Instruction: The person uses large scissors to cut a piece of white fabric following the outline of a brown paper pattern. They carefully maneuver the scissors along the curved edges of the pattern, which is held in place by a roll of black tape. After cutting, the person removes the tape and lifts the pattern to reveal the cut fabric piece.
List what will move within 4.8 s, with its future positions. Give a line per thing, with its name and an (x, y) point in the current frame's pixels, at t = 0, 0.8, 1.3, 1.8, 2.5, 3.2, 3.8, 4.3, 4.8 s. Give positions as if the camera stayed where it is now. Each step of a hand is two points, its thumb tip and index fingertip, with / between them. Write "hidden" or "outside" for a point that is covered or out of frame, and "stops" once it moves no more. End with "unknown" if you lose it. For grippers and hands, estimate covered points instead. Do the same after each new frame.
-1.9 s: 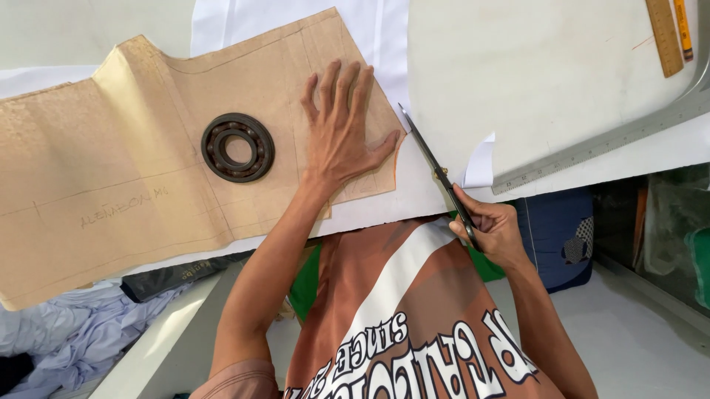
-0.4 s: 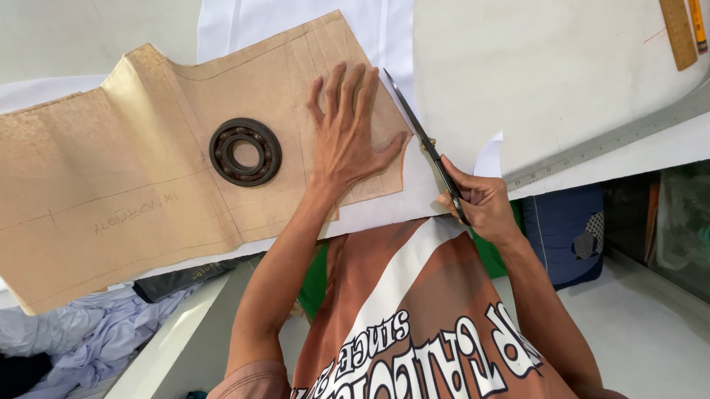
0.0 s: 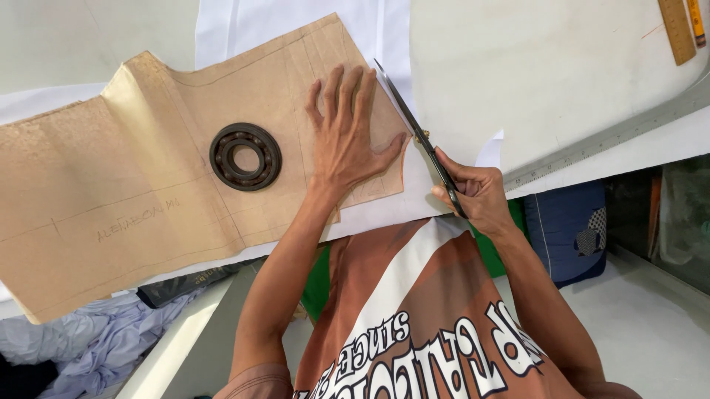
large black scissors: (424, 141) (417, 128) (409, 117) (401, 106) (398, 100) (397, 94) stops
left hand: (404, 132)/(372, 72) (403, 133)/(372, 99) (402, 133)/(372, 98) (403, 132)/(371, 97) (403, 131)/(372, 95) (359, 119)/(369, 92) (337, 84)/(326, 43) (346, 87)/(329, 36) (347, 87)/(329, 37)
right hand: (433, 190)/(435, 152) (425, 178)/(427, 138) (420, 168)/(421, 128) (411, 156)/(414, 116) (409, 151)/(409, 110) (412, 147)/(412, 110) (414, 145)/(413, 107) stops

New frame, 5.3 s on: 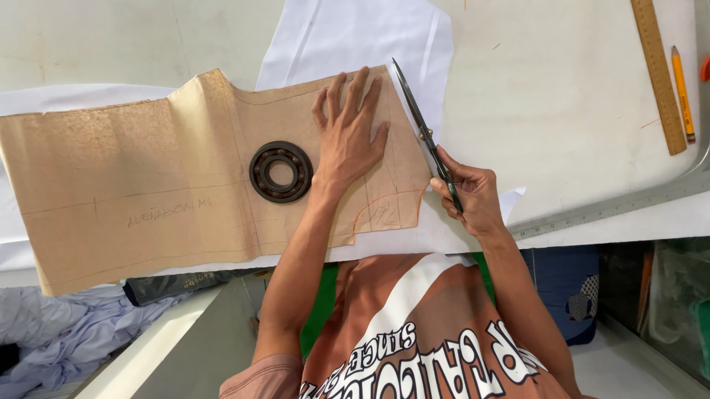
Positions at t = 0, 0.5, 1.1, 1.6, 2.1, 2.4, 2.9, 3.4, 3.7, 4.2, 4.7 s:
large black scissors: (426, 135) (420, 129) (422, 128) (472, 87) (489, 30) (490, 25) (487, 29) (479, 29) (472, 28) (469, 32) (467, 34)
left hand: (383, 125)/(378, 82) (383, 125)/(378, 82) (382, 127)/(378, 83) (378, 128)/(379, 80) (371, 126)/(376, 77) (360, 129)/(375, 75) (362, 130)/(376, 77) (364, 130)/(377, 74) (362, 131)/(377, 73) stops
right hand: (433, 181)/(436, 147) (426, 176)/(430, 140) (433, 175)/(435, 139) (513, 115)/(487, 89) (550, 35)/(506, 21) (553, 26)/(508, 13) (548, 33)/(503, 18) (540, 33)/(496, 18) (531, 32)/(489, 17) (528, 37)/(486, 22) (530, 40)/(482, 23)

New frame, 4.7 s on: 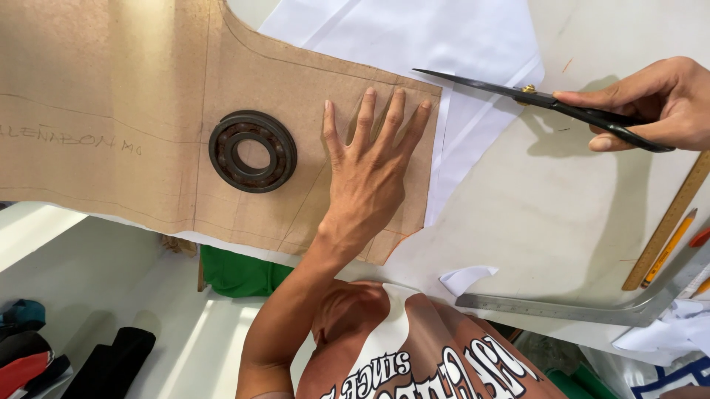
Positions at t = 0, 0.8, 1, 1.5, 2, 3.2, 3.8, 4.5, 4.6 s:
large black scissors: (539, 100) (534, 98) (531, 99) (520, 96) (507, 96) (493, 90) (496, 86) (562, 227) (539, 244)
brown paper pattern: (194, 130) (194, 130) (194, 130) (194, 130) (194, 130) (194, 130) (194, 130) (176, 151) (179, 146)
left hand: (368, 156)/(426, 103) (369, 155)/(426, 104) (368, 155)/(425, 104) (367, 158)/(424, 104) (366, 160)/(422, 108) (368, 160)/(422, 110) (373, 157)/(426, 108) (429, 261)/(411, 245) (408, 259)/(398, 243)
right hand: (596, 152)/(561, 98) (591, 152)/(555, 99) (591, 154)/(555, 99) (581, 150)/(545, 95) (564, 149)/(530, 93) (548, 143)/(514, 86) (555, 138)/(523, 86) (558, 292)/(574, 242) (537, 306)/(552, 258)

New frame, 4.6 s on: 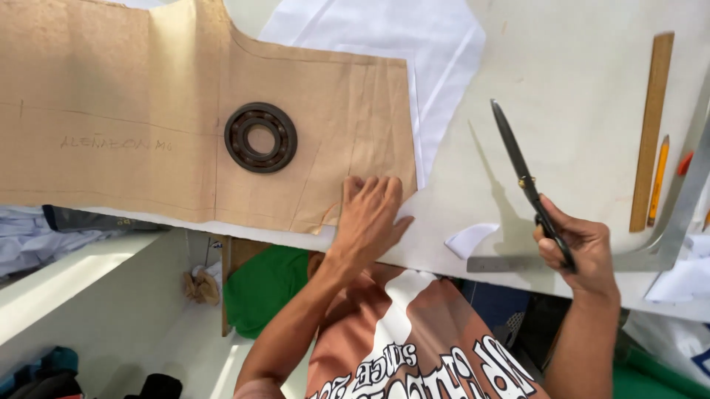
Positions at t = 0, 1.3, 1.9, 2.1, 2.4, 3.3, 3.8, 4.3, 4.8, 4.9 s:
large black scissors: (529, 187) (315, 245) (278, 240) (283, 257) (270, 284) (272, 264) (276, 256) (279, 252) (281, 243) (282, 244)
brown paper pattern: (202, 129) (135, 89) (137, 100) (145, 96) (143, 92) (135, 94) stops
left hand: (409, 217)/(395, 199) (176, 142)/(167, 102) (292, 183)/(304, 148) (280, 176)/(294, 135) (277, 174)/(284, 123) stops
right hand: (540, 244)/(545, 199) (286, 283)/(316, 260) (242, 273)/(278, 251) (245, 296)/(282, 274) (237, 328)/(270, 298) (240, 299)/(273, 278) (241, 293)/(275, 271) (246, 288)/(278, 264) (249, 280)/(281, 257) (249, 280)/(282, 256)

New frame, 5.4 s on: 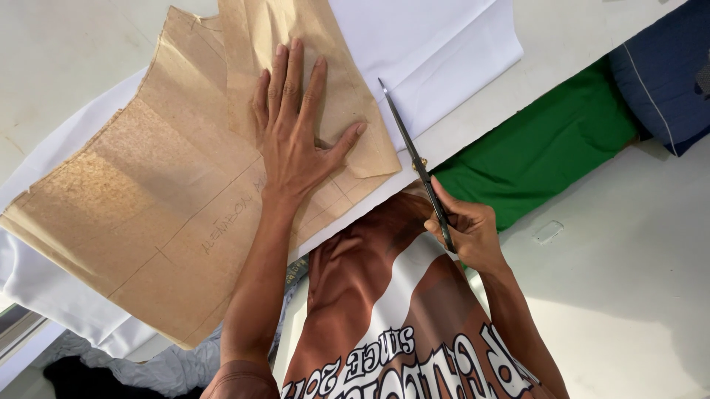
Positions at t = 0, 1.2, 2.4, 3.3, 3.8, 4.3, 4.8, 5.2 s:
large black scissors: (419, 167) (404, 138) (395, 111) (381, 89) (376, 72) (373, 63) (365, 52) (361, 39)
right hand: (427, 222)/(433, 179) (412, 198)/(419, 152) (404, 173)/(409, 127) (388, 154)/(396, 105) (383, 137)/(389, 92) (381, 128)/(386, 83) (373, 119)/(380, 68) (371, 102)/(376, 61)

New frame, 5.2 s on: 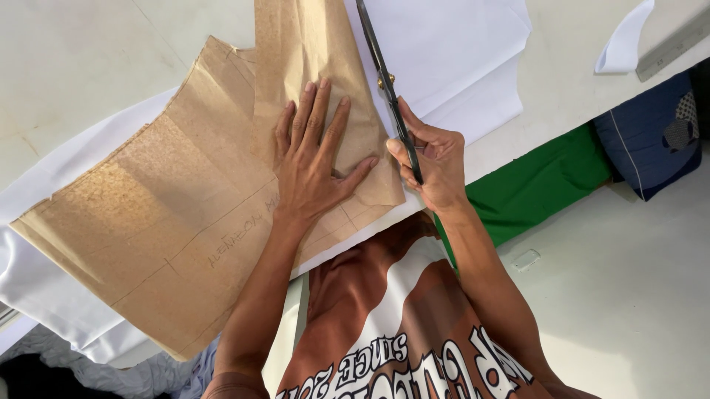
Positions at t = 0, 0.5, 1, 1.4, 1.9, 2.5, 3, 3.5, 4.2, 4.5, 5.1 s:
large black scissors: (386, 84) (385, 78) (384, 73) (406, 99) (571, 142) outside outside outside outside stops
white fabric piece: (449, 67) (449, 67) (449, 67) (449, 67) (456, 73) (497, 27) (532, 63) (523, 64) (554, 76) (564, 84) outside
left hand: (378, 153)/(350, 99) (379, 153)/(349, 101) (380, 155)/(350, 101) (381, 162)/(351, 103) (439, 163)/(435, 126) (527, 120)/(526, 98) (503, 77)/(492, 57) (467, 65)/(448, 42) (528, 114)/(491, 68) (565, 137)/(505, 84) (703, 83)/(674, 55)
right hand: (390, 142)/(395, 103) (387, 136)/(394, 94) (382, 134)/(392, 89) (409, 165)/(420, 120) (531, 192)/(569, 164) (613, 63)/(647, 20) (621, 49)/outside (600, 53)/(616, 12) (553, 102)/(554, 90) (528, 109)/(533, 81) outside

